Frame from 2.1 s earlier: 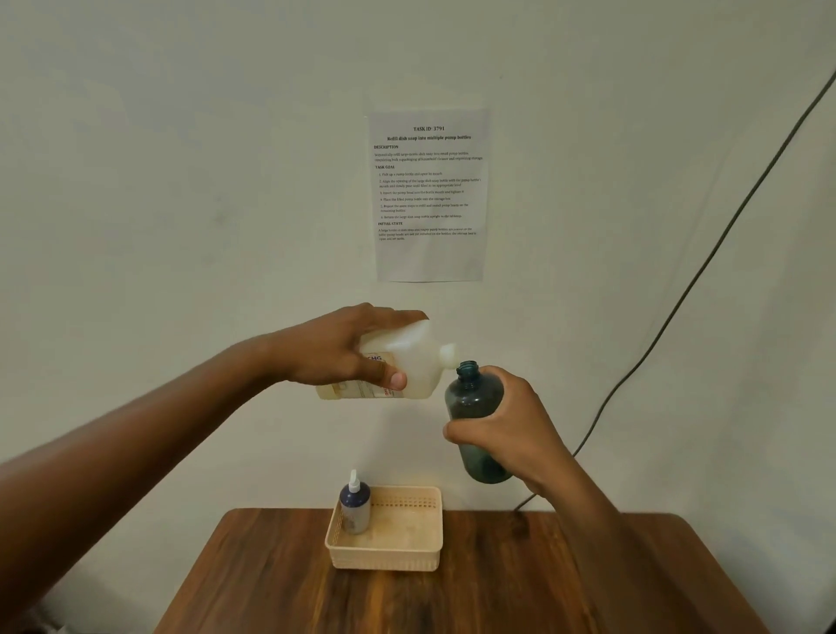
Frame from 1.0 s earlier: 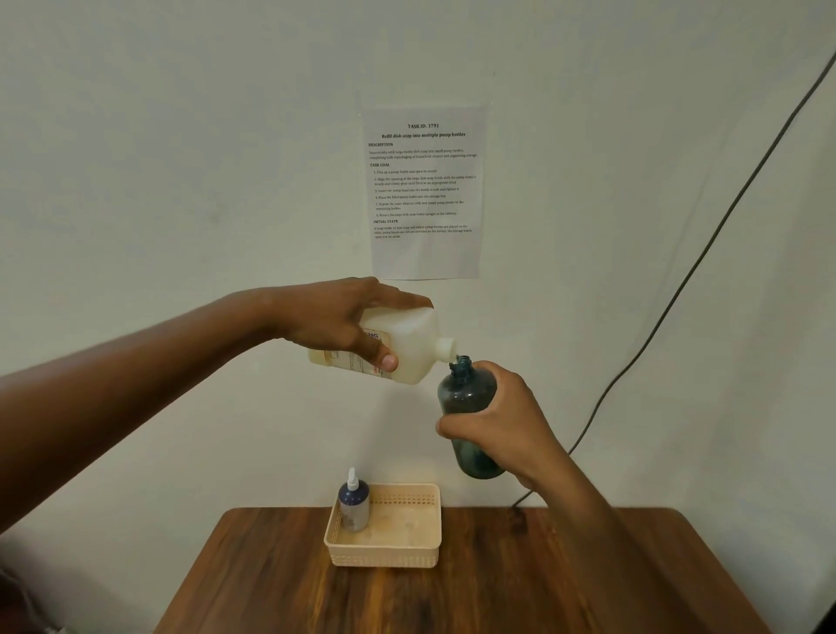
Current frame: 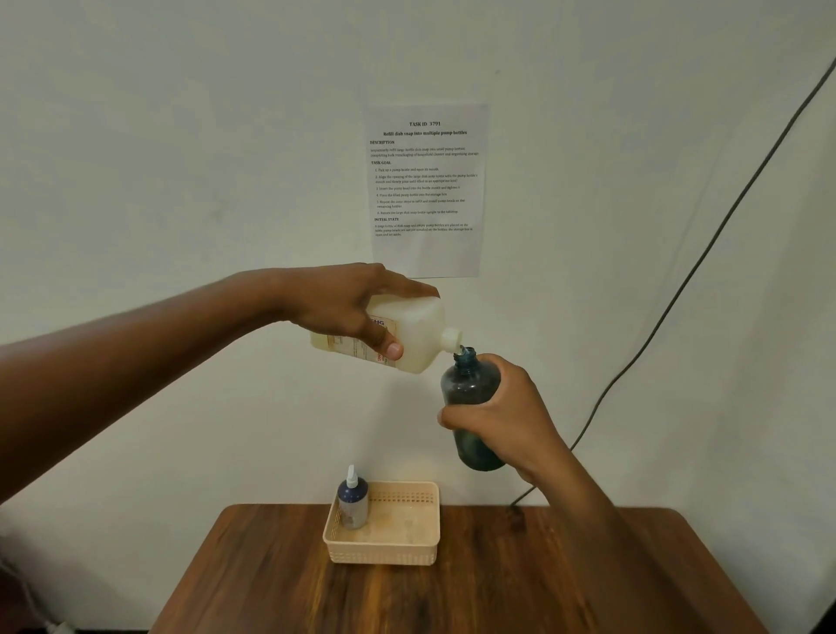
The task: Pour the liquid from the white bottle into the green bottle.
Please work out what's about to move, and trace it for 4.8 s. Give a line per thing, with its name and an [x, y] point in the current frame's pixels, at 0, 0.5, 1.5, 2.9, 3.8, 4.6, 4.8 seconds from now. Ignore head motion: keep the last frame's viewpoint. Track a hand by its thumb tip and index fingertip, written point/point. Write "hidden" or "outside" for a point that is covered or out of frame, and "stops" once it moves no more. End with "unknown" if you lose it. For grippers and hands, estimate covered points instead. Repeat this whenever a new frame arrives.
white translucent soap bottle: [384, 329] [387, 324] [386, 318] [393, 307] [399, 297] [395, 288] [395, 286]
green bottle: [474, 410] [476, 406] [476, 403] [485, 395] [490, 387] [488, 382] [487, 380]
left hand: [398, 346]/[433, 289] [406, 344]/[444, 289] [405, 337]/[446, 282] [411, 326]/[452, 273] [418, 317]/[459, 264] [416, 311]/[458, 262] [415, 308]/[458, 256]
right hand: [435, 414]/[456, 367] [438, 411]/[460, 366] [440, 406]/[458, 363] [449, 400]/[465, 358] [453, 390]/[471, 350] [450, 384]/[468, 342] [449, 383]/[468, 341]

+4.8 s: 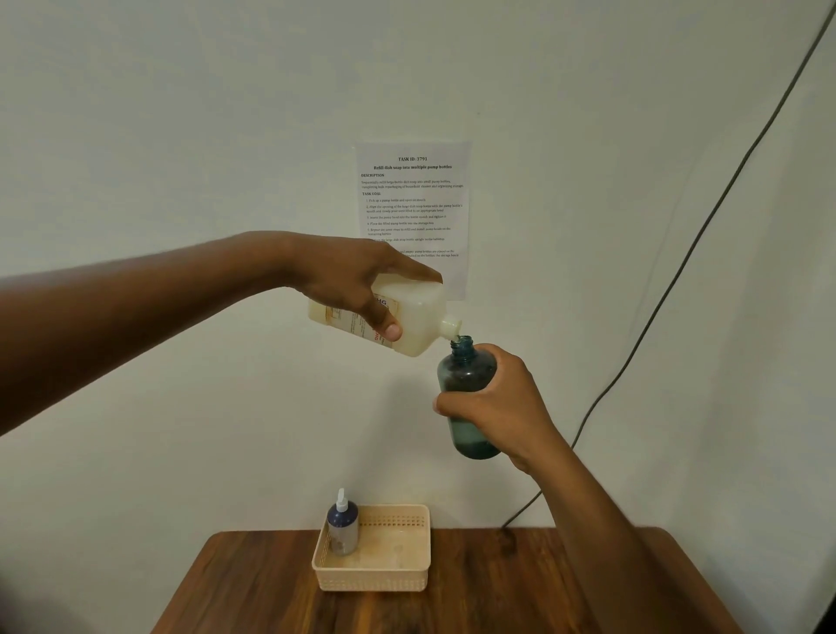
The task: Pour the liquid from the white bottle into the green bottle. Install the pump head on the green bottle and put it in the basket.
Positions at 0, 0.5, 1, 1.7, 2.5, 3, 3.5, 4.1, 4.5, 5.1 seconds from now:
white translucent soap bottle: [383, 311] [384, 309] [383, 306] [385, 304] [382, 303] [381, 304] [373, 327] [332, 445] [291, 571] outside
green bottle: [470, 399] [471, 400] [470, 398] [470, 398] [466, 397] [464, 398] [455, 395] [407, 433] [359, 514] [336, 564]
left hand: [401, 332]/[442, 283] [402, 331]/[443, 284] [401, 330]/[443, 287] [404, 330]/[446, 283] [401, 327]/[444, 283] [397, 326]/[444, 280] [395, 343]/[419, 291] [331, 445]/[338, 397] [279, 586]/[284, 534] outside
right hand: [435, 402]/[452, 362] [435, 403]/[453, 365] [433, 399]/[452, 357] [433, 399]/[453, 359] [430, 400]/[450, 362] [428, 403]/[445, 365] [419, 393]/[439, 354] [367, 434]/[399, 389] [318, 528]/[351, 478] [303, 581]/[330, 521]

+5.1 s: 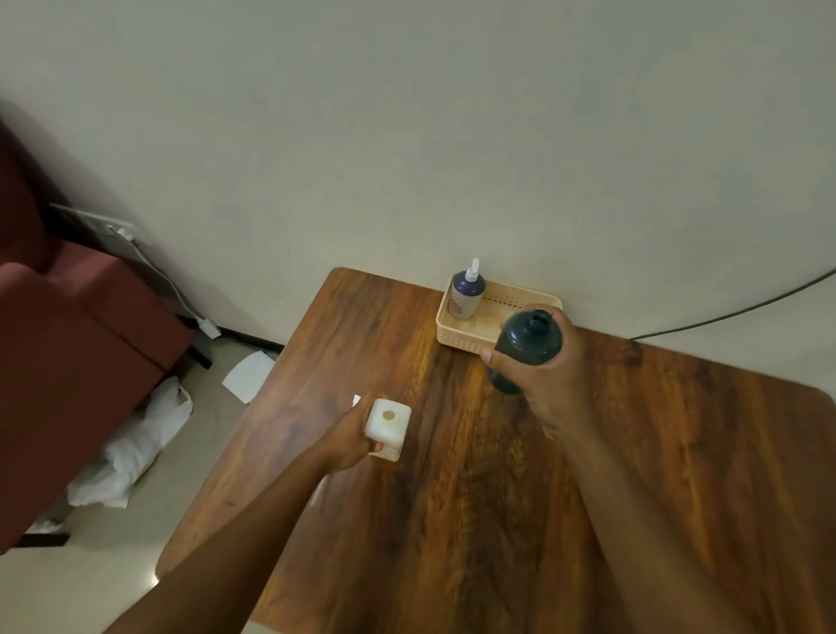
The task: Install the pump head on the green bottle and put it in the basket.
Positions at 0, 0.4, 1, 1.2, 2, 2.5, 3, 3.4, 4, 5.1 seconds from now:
green bottle: [525, 350] [534, 358] [723, 436] [786, 471] outside [773, 481] [672, 364] [637, 299] [643, 282] [706, 253]
green pump head with yellowish tube: [611, 507] [611, 507] [611, 507] [611, 507] [619, 515] [602, 447] [579, 280] [721, 2] outside [826, 127]
left hand: [371, 448]/[383, 409] [392, 455]/[383, 387] [575, 486]/[564, 407] [623, 520]/[606, 440] [622, 485]/[608, 479] [589, 422]/[608, 422] [580, 249]/[594, 239] outside outside outside
right hand: [478, 354]/[527, 303] [487, 362]/[536, 314] [673, 426]/[723, 394] [732, 457]/[784, 427] [786, 509]/[832, 483] [724, 471]/[762, 437] [617, 355]/[673, 314] [580, 290]/[631, 253] [592, 267]/[644, 226] [648, 218]/[731, 169]

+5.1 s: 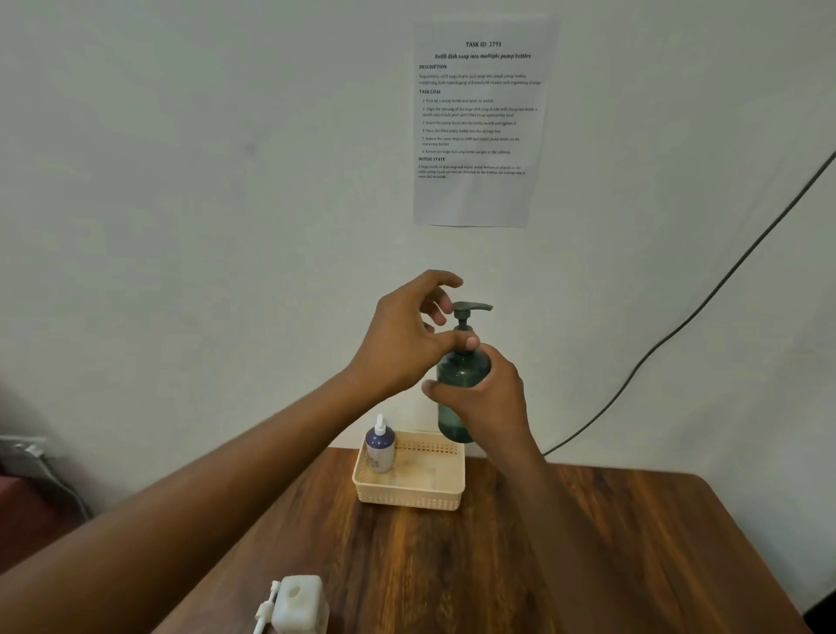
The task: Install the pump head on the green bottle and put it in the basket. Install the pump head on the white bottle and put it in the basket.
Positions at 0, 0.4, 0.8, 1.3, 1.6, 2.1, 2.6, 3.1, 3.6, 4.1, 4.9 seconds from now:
green bottle: [461, 392] [467, 390] [471, 389] [479, 380] [485, 379] [489, 374] [485, 385] [453, 391] [421, 413] [413, 442] [407, 453]
green pump head with yellowish tube: [464, 328] [475, 328] [473, 319] [483, 308] [496, 311] [496, 306] [490, 311] [448, 335] [422, 378] [411, 420] [407, 434]
left hand: [477, 334]/[463, 283] [465, 331]/[471, 287] [495, 333]/[473, 271] [501, 316]/[480, 252] [484, 317]/[493, 257] [495, 318]/[493, 241] [500, 330]/[493, 262] [437, 330]/[421, 287] [384, 395]/[367, 347] [381, 423]/[366, 390] [370, 447]/[359, 423]
right hand: [421, 378]/[460, 343] [427, 372]/[462, 347] [429, 370]/[467, 338] [435, 359]/[475, 322] [446, 358]/[475, 323] [448, 352]/[480, 320] [449, 379]/[466, 332] [415, 391]/[428, 348] [396, 414]/[413, 375] [399, 445]/[408, 417] [397, 457]/[408, 430]

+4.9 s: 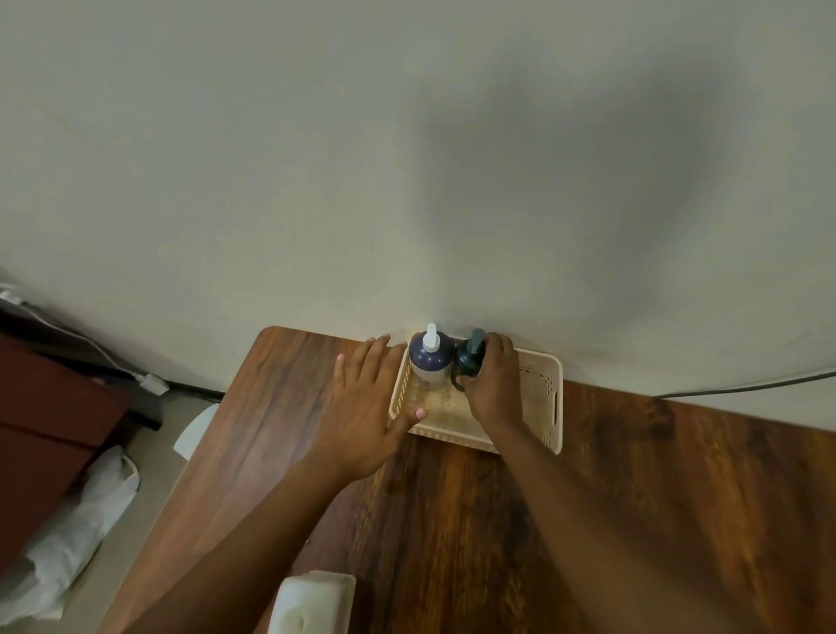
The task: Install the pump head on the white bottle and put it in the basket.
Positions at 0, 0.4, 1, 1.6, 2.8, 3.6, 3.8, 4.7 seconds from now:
white translucent soap bottle: [312, 605] [312, 605] [312, 605] [306, 611] outside outside outside hidden
white pump head with tube: [268, 593] [268, 593] [268, 593] [255, 588] [655, 571] hidden hidden hidden
left hand: [422, 399]/[404, 344] [408, 414]/[386, 352] [299, 530]/[274, 450] [284, 574]/[279, 505] [634, 488]/[628, 359] unknown
right hand: [457, 381]/[479, 344] [447, 390]/[496, 341] outside/[331, 515] outside/[300, 563] outside unknown

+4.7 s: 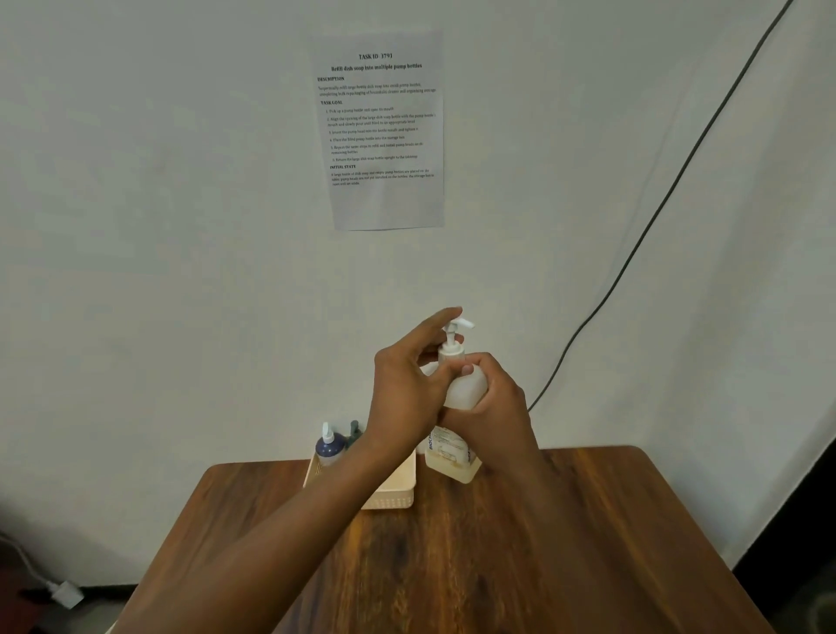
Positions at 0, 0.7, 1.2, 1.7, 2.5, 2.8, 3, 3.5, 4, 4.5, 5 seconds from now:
white translucent soap bottle: [456, 418] [452, 415] [456, 399] [460, 403] [459, 415] [463, 399] [471, 401] [475, 410] [465, 425] [462, 433] [460, 431]
white pump head with tube: [452, 349] [454, 336] [454, 319] [461, 317] [461, 327] [468, 324] [479, 335] [480, 368] [469, 399] [465, 413] [462, 411]
left hand: [467, 359]/[455, 306] [448, 347]/[452, 307] [452, 329]/[458, 310] [458, 329]/[472, 307] [460, 338]/[470, 324] [450, 321]/[454, 298] [420, 324]/[422, 304] [424, 393]/[411, 361] [423, 417]/[408, 386] [422, 434]/[408, 404] [417, 437]/[403, 406]
right hand: [426, 399]/[455, 360] [424, 397]/[452, 353] [429, 382]/[454, 337] [435, 388]/[453, 331] [435, 400]/[448, 345] [428, 377]/[471, 338] [440, 375]/[485, 349] [454, 398]/[493, 383] [449, 425]/[478, 412] [448, 437]/[473, 426] [442, 435]/[474, 422]

